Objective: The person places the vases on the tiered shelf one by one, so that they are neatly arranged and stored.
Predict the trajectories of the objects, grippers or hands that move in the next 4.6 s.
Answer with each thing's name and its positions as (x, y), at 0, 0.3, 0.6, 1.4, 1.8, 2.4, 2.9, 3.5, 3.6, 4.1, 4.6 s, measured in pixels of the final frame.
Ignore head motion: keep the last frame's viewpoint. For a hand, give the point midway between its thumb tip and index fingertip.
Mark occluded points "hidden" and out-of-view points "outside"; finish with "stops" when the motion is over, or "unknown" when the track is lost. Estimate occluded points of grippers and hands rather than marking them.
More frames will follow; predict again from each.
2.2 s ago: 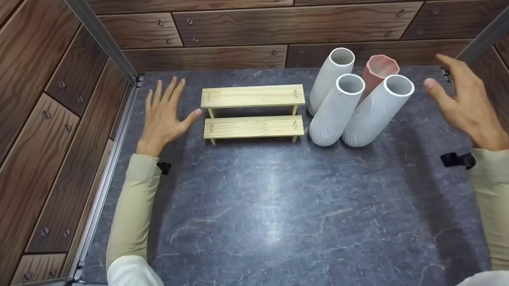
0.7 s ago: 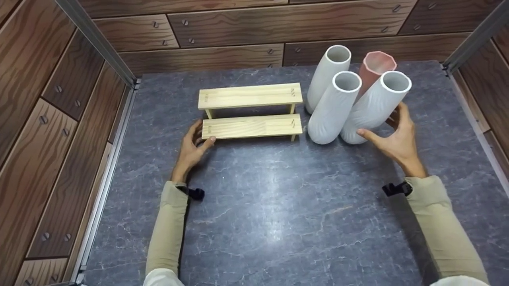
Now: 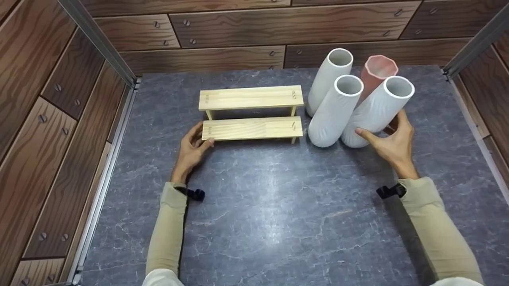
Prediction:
tall white textured vase: (377, 113) (379, 115) (384, 119) (382, 128) (361, 125) (324, 112) (285, 89) (250, 66) (244, 63) (226, 54) (216, 55)
right hand: (372, 123) (373, 126) (378, 130) (375, 142) (357, 142) (323, 129) (288, 104) (254, 82) (249, 78) (233, 68) (224, 69)

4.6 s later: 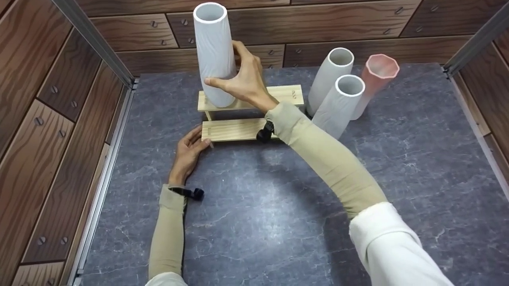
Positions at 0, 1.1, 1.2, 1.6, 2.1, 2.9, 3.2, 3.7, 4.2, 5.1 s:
right hand: (223, 69) (223, 71) (224, 69) (237, 77) (264, 99) (321, 129) (347, 129) (361, 123) (353, 121) (335, 124)

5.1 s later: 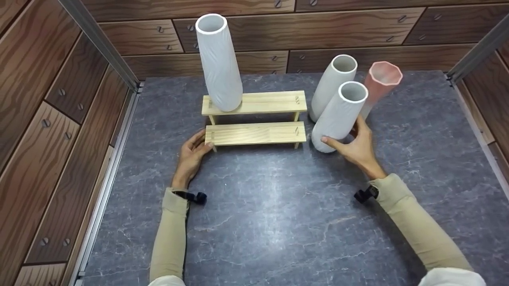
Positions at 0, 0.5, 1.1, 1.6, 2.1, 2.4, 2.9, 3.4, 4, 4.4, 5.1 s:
tall white textured vase: (339, 118) (339, 117) (342, 115) (337, 106) (324, 92) (312, 81) (295, 65) (283, 57) stops
right hand: (338, 130) (335, 130) (336, 130) (331, 123) (319, 110) (309, 101) (293, 86) (283, 77) stops

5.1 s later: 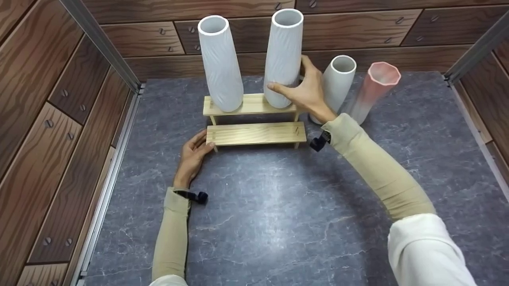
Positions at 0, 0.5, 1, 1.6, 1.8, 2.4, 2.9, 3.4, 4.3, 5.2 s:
short smooth white vase: (336, 87) (336, 87) (336, 87) (336, 87) (336, 87) (336, 87) (336, 87) (333, 90) (333, 95) (333, 109)
right hand: (285, 78) (297, 80) (315, 90) (339, 101) (345, 104) (350, 106) (343, 102) (335, 99) (335, 101) (334, 111)

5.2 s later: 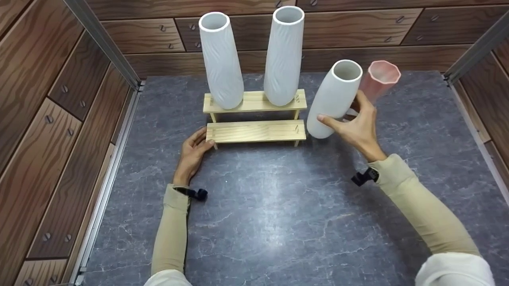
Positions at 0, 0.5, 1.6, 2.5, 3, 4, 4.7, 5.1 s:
short smooth white vase: (334, 99) (319, 103) (263, 107) (234, 107) (225, 108) stops
right hand: (334, 109) (320, 113) (269, 118) (240, 116) (232, 116) (230, 118) (231, 118) (244, 119)

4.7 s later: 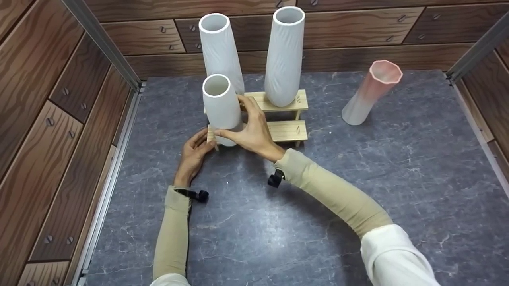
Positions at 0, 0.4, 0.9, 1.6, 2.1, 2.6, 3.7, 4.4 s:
pink and white faceted vase: (371, 93) (371, 93) (371, 93) (371, 93) (371, 93) (372, 93) (373, 92) (358, 95)
right hand: (232, 119) (245, 120) (288, 118) (341, 115) (367, 114) (373, 104) (370, 98) (355, 102)

